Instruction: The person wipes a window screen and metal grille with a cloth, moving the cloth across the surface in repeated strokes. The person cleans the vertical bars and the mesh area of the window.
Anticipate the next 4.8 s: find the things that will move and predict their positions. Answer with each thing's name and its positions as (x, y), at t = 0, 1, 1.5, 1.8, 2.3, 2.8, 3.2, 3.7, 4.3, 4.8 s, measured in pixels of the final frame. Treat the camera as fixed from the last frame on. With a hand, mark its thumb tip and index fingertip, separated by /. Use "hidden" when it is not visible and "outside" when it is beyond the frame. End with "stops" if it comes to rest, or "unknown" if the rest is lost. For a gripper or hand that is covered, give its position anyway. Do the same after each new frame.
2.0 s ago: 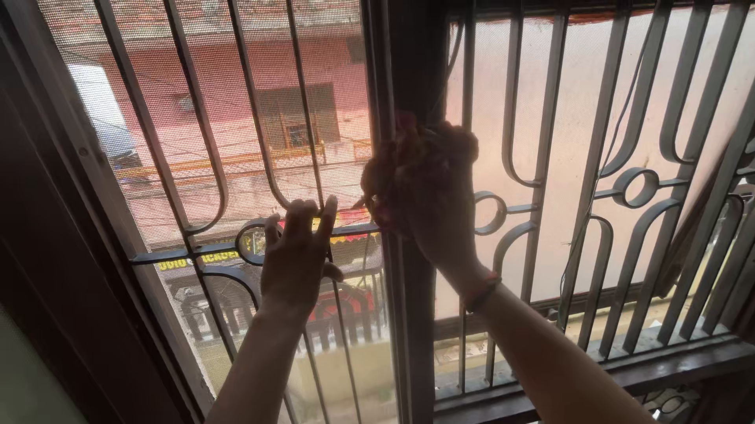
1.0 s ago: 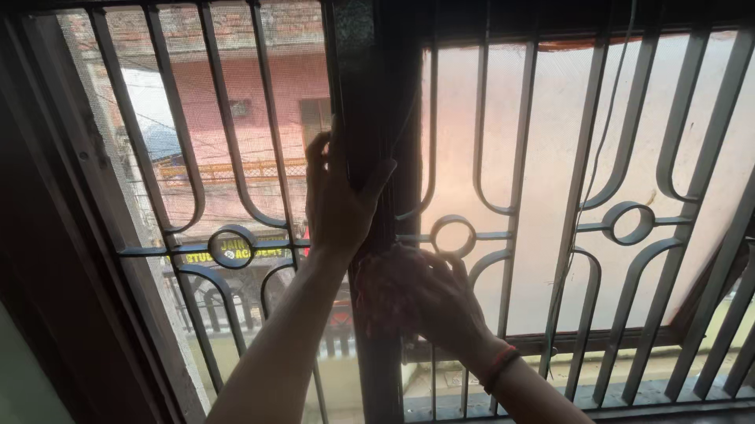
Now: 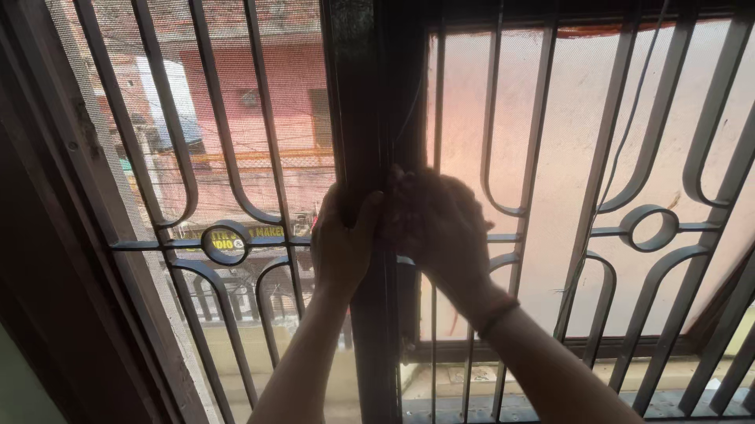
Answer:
crumpled reddish cloth: (425, 214) (528, 157) (436, 231) (433, 237) (474, 215) (529, 218) (436, 252) (428, 249) (435, 251) (440, 270)
left hand: (375, 195)/(353, 179) (377, 198)/(354, 192) (381, 198)/(358, 192) (379, 196)/(356, 194) (381, 197)/(356, 190) (381, 194)/(355, 188) (377, 197)/(348, 188) (375, 198)/(350, 192) (379, 195)/(355, 188) (380, 194)/(355, 186)
right hand: (387, 222)/(401, 171) (468, 193)/(467, 162) (435, 243)/(428, 219) (412, 254)/(417, 216) (442, 230)/(443, 207) (462, 249)/(468, 204) (414, 265)/(413, 229) (403, 260)/(405, 216) (405, 274)/(401, 238) (409, 284)/(399, 255)

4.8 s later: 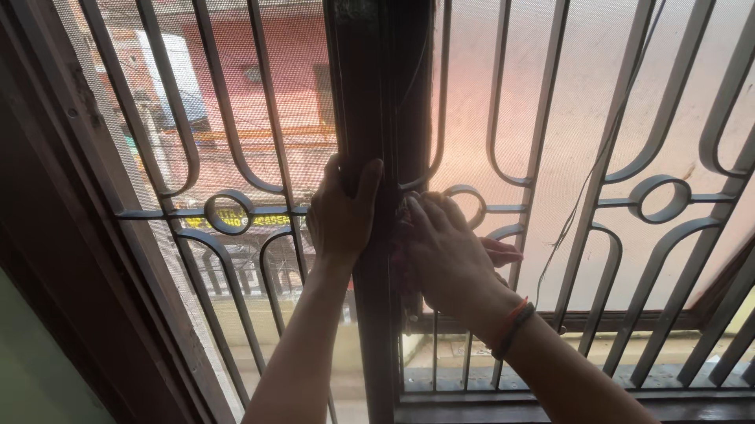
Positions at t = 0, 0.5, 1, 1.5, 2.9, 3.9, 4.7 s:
crumpled reddish cloth: (436, 245) (433, 242) (434, 239) (429, 238) (441, 229) (459, 202) (457, 211)
right hand: (404, 258)/(395, 229) (395, 258)/(399, 233) (400, 261)/(400, 234) (396, 246)/(395, 221) (408, 237)/(411, 222) (423, 216)/(433, 197) (437, 229)/(438, 207)

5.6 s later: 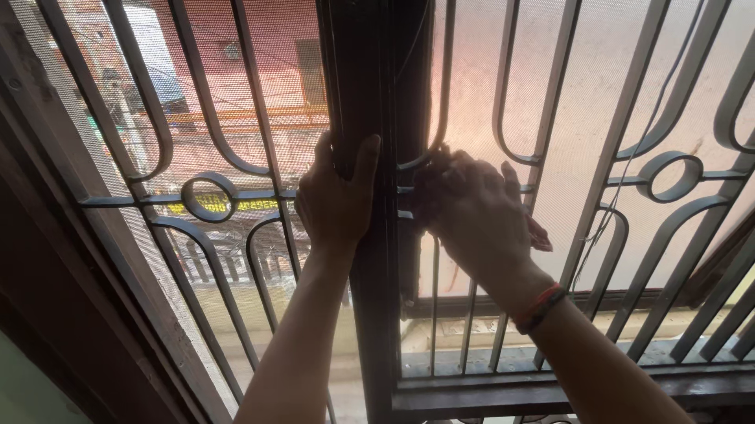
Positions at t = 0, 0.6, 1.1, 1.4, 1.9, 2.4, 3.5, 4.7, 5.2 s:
crumpled reddish cloth: (454, 191) (468, 179) (464, 181) (462, 184) (500, 201) (496, 206) (479, 205) (489, 219) (488, 223)
right hand: (423, 209)/(434, 171) (444, 206)/(443, 180) (437, 204)/(440, 170) (437, 208)/(440, 186) (482, 204)/(492, 198) (472, 220)/(489, 185) (471, 204)/(469, 198) (473, 224)/(488, 168) (464, 226)/(486, 171)

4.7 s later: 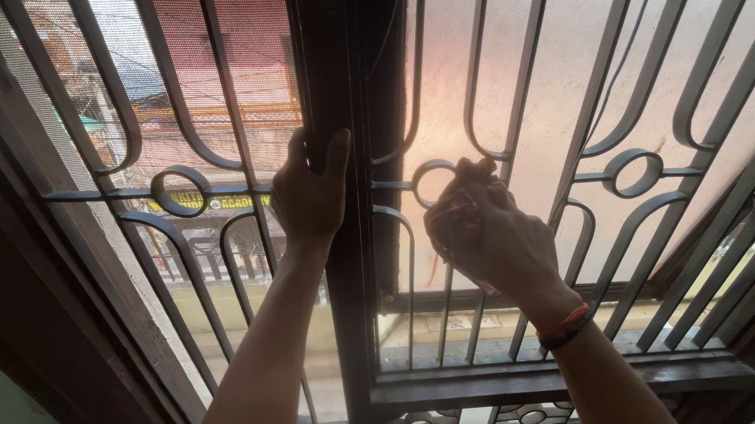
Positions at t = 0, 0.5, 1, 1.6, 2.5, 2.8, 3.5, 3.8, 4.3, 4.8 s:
crumpled reddish cloth: (466, 214) (465, 218) (468, 216) (443, 204) (443, 209) (461, 205) (474, 182) (466, 187) (475, 197) (456, 195)
right hand: (451, 219)/(466, 163) (441, 221)/(464, 166) (446, 226)/(467, 164) (417, 216)/(434, 172) (414, 211)/(423, 182) (441, 200)/(467, 142) (447, 186)/(483, 129) (453, 187)/(465, 154) (464, 193)/(483, 145) (432, 234)/(448, 185)

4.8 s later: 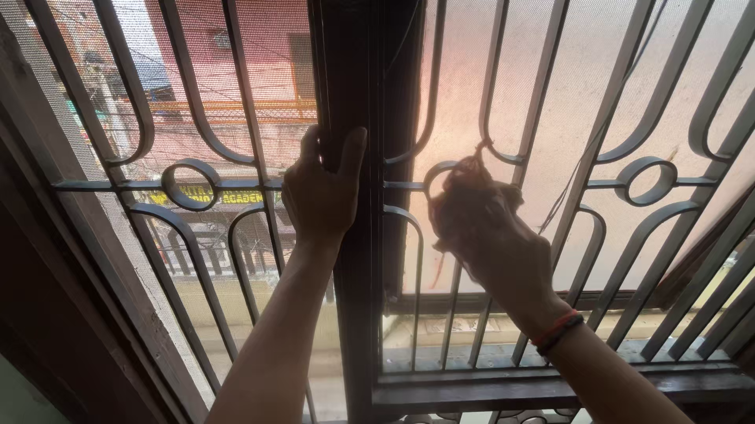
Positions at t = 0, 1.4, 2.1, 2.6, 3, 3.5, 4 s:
crumpled reddish cloth: (470, 198) (441, 248) (436, 239) (439, 196) (428, 195) (571, 181) (530, 193)
left hand: (358, 134)/(336, 132) (355, 134)/(336, 129) (368, 134)/(345, 129) (363, 131)/(341, 124) (360, 132)/(339, 126) (352, 133)/(329, 121) (454, 223)/(430, 135)
right hand: (444, 237)/(463, 188) (422, 283)/(441, 238) (429, 258)/(437, 229) (427, 216)/(431, 181) (409, 221)/(413, 190) (556, 182)/(579, 156) (495, 207)/(505, 189)

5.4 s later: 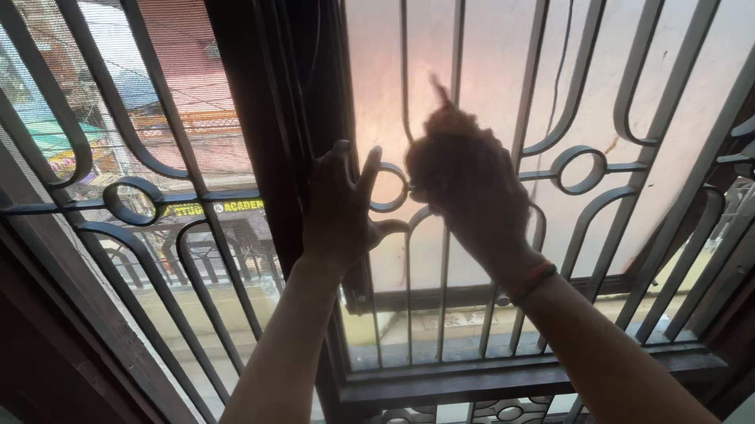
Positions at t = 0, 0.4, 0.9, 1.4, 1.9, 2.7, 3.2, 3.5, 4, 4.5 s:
crumpled reddish cloth: (451, 153) (428, 211) (425, 174) (480, 122) (440, 170) (442, 143) (427, 218) (423, 247) (416, 184) (458, 163)
left hand: (406, 230)/(376, 150) (401, 215)/(375, 154) (408, 227)/(375, 159) (396, 226)/(379, 159) (397, 224)/(375, 160) (397, 217)/(379, 159) (403, 215)/(378, 161) (398, 219)/(379, 162) (430, 227)/(410, 178) (469, 182)/(459, 140)
right hand: (424, 187)/(444, 143) (400, 237)/(431, 189) (415, 204)/(428, 152) (443, 142)/(465, 112) (415, 184)/(422, 162) (416, 162)/(419, 135) (423, 240)/(423, 211) (405, 259)/(410, 227) (398, 216)/(406, 178) (530, 192)/(534, 134)

